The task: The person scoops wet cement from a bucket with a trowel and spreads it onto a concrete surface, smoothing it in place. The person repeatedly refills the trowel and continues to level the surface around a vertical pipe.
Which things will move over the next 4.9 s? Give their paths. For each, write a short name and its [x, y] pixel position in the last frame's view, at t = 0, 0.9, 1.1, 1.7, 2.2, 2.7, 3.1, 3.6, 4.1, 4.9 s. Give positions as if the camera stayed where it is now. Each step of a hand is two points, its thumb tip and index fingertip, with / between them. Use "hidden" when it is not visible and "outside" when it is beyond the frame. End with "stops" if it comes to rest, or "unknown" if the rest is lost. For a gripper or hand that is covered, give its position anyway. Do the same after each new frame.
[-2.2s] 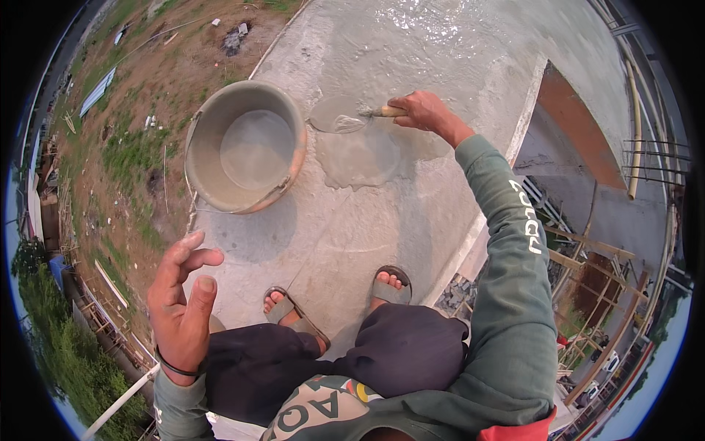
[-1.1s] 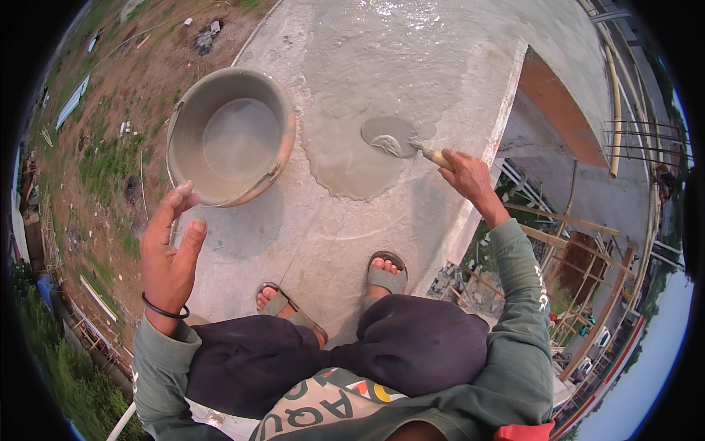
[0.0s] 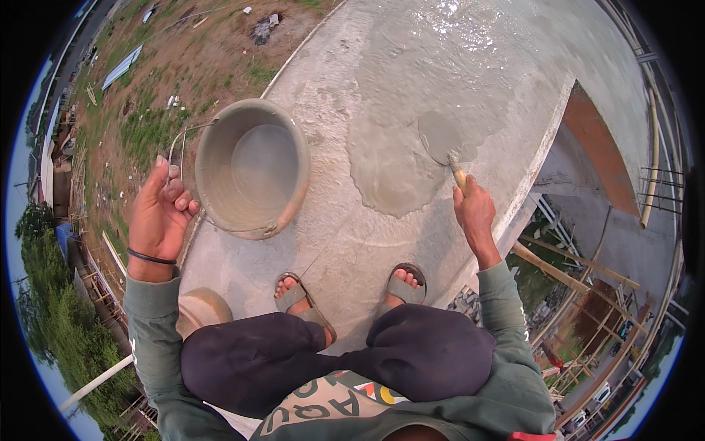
oval trowel with wooden handle: [448, 153] [385, 110] [374, 153] [357, 149] [340, 116] [382, 165] [392, 189] [424, 194] [424, 206] [516, 153]
grey cement-coated bucket with wire handle: [251, 168] [230, 234] stops
left hand: [159, 159]/[171, 172] [181, 245]/[183, 263] [185, 244]/[184, 258] [201, 338]/[173, 299] [223, 332]/[201, 293] [219, 317]/[201, 280] [222, 307]/[209, 268] [229, 297]/[219, 261] [226, 293]/[220, 257] [228, 286]/[220, 255]
right hand: [455, 189]/[465, 178] [423, 132]/[421, 117] [420, 162]/[416, 146] [390, 175]/[396, 160] [371, 138]/[375, 125] [432, 172]/[425, 156] [439, 207]/[436, 190] [442, 236]/[450, 222] [454, 235]/[460, 229] [516, 182]/[524, 179]

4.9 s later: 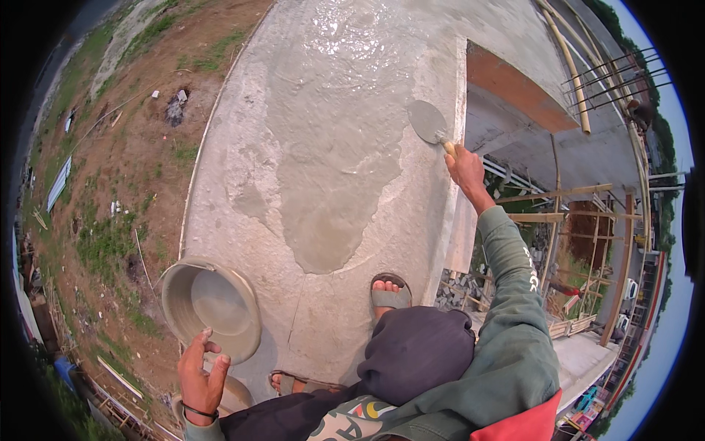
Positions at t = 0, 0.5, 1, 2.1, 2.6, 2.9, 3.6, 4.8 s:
oval trowel with wooden handle: [435, 131] [432, 92] [348, 154] [321, 59] [318, 38] [269, 78] [343, 302] outside
left hand: [226, 356]/[208, 332] [225, 353]/[208, 330] [224, 352]/[209, 333] [185, 345]/[169, 336] [184, 355]/[169, 348] [192, 329]/[173, 316] [233, 228]/[216, 211] [219, 235]/[209, 230]
right hand: [446, 156]/[453, 150] [439, 111]/[448, 110] [392, 158]/[386, 146] [343, 59]/[347, 57] [323, 46]/[334, 49] [292, 75]/[300, 74] [381, 301]/[375, 287] outside

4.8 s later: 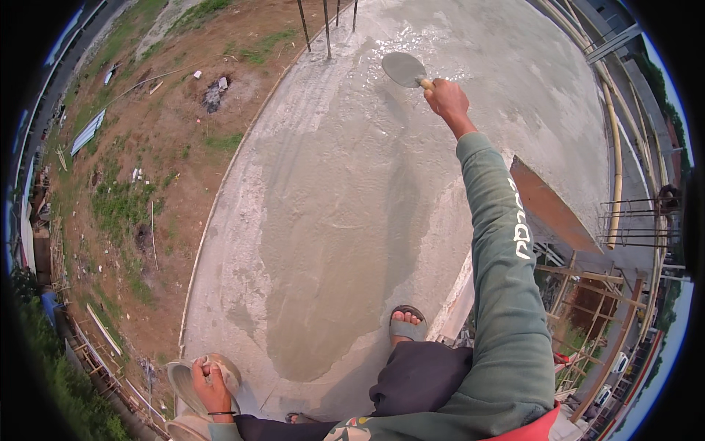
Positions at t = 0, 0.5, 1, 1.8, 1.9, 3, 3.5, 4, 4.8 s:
oval trowel with wooden handle: [412, 75] [419, 63] [377, 93] [385, 130] [409, 118] [430, 69] [448, 116] [412, 160] [321, 315]
left hand: [212, 367]/[205, 358] [222, 384]/[213, 378] [220, 386]/[212, 381] [217, 377]/[211, 371] [216, 378]/[210, 373] [226, 387]/[221, 383] [228, 380]/[221, 377] [220, 369]/[212, 361] [225, 397]/[215, 388]
right hand: [429, 92]/[433, 91] [429, 78]/[435, 77] [412, 95]/[412, 87] [415, 145]/[418, 145] [430, 140]/[433, 139] [435, 77]/[440, 82] [468, 135]/[470, 134] [431, 180]/[438, 177] [357, 340]/[355, 327]

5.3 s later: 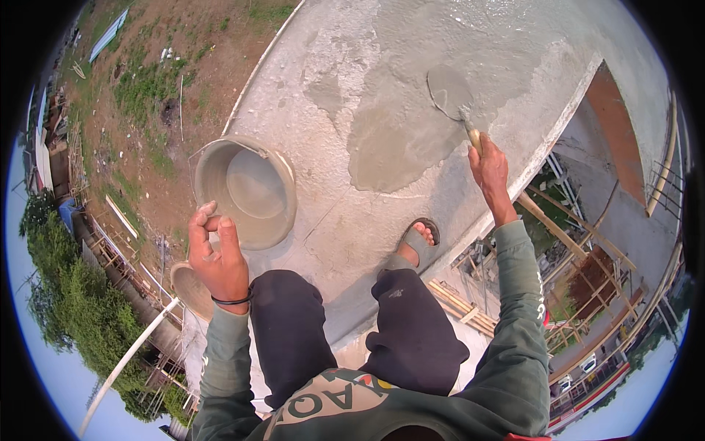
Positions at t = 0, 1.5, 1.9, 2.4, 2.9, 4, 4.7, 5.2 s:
oval trowel with wooden handle: [456, 107] [373, 176] [374, 183] [343, 170] [352, 203] [419, 145] [404, 123] [384, 127]
grey cement-coated bucket with wire handle: [245, 192] [251, 166] [236, 188] [253, 196] [269, 205] [227, 207] stops
empty orange bucket: [193, 289] [193, 289] [193, 289] [193, 289] [193, 289] [214, 285] [201, 349] [198, 339]
left hand: [222, 218]/[210, 203] [200, 192]/[208, 193] [189, 211]/[196, 208] [205, 213]/[207, 209] [234, 217]/[234, 217] [210, 313]/[213, 321] [158, 380]/[162, 382] [170, 370]/[177, 373]
right hand: [475, 146]/[482, 132] [393, 212]/[402, 201] [391, 218]/[399, 210] [369, 222]/[375, 207] [370, 234]/[376, 221] [435, 183]/[449, 169] [423, 158]/[436, 146] [406, 159]/[416, 148]

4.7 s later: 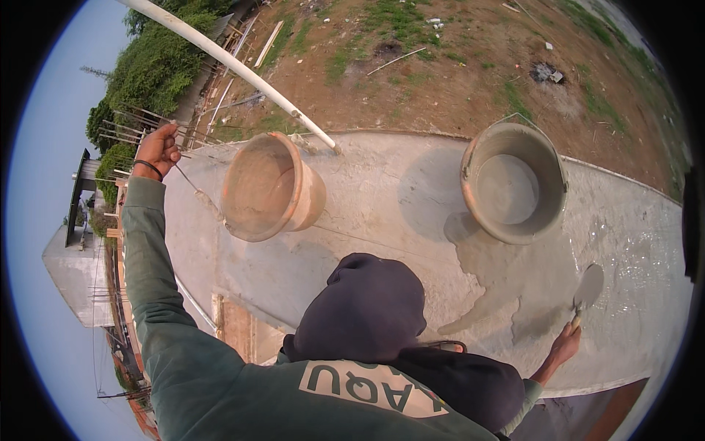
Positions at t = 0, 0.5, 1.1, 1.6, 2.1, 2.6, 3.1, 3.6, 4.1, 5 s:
oval trowel with wooden handle: [586, 294] [587, 284] [568, 250] [580, 299] [578, 251] [526, 193] [511, 217] [562, 296] [537, 328] [494, 321]
grey cement-coated bucket with wire handle: [513, 182] [513, 182] [513, 182] [509, 180] [426, 152] [387, 151] [388, 153] [392, 150] stops
empty orange bucket: [270, 187] [236, 169] [245, 146] stops
left hand: [171, 123]/[171, 130] [175, 142]/[174, 153] [386, 131]/[382, 132] [467, 157]/[468, 159] [370, 158]/[377, 154] [347, 166]/[353, 165] [349, 168]/[357, 176] [350, 164]/[358, 167] [358, 162]/[366, 164] [357, 155]/[367, 161]
right hand: [571, 323]/[578, 325] [577, 313]/[582, 314] [566, 289]/[574, 281] [564, 326]/[571, 327] [562, 281]/[571, 277] [535, 228]/[540, 217] [526, 255]/[530, 243] [546, 328]/[556, 326] [512, 349]/[520, 353] [463, 349]/[477, 349]

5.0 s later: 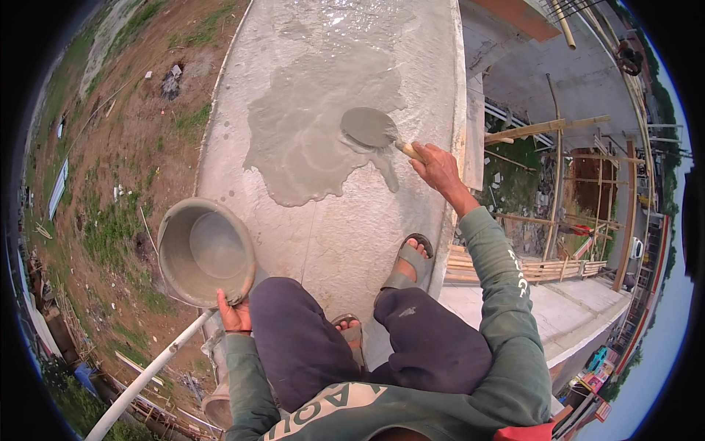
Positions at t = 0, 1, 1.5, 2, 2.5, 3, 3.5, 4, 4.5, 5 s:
oval trowel with wooden handle: [381, 135] [403, 189] [309, 172] [357, 178] [384, 182] [412, 161] [416, 135] [399, 85] [387, 54] [383, 43]
right hand: [414, 165]/[413, 149] [421, 226]/[429, 214] [339, 191]/[350, 187] [378, 211]/[388, 209] [420, 205]/[425, 192] [436, 198]/[440, 181] [427, 173]/[432, 157] [420, 113]/[422, 101] [412, 73]/[415, 66] [397, 67]/[397, 55]

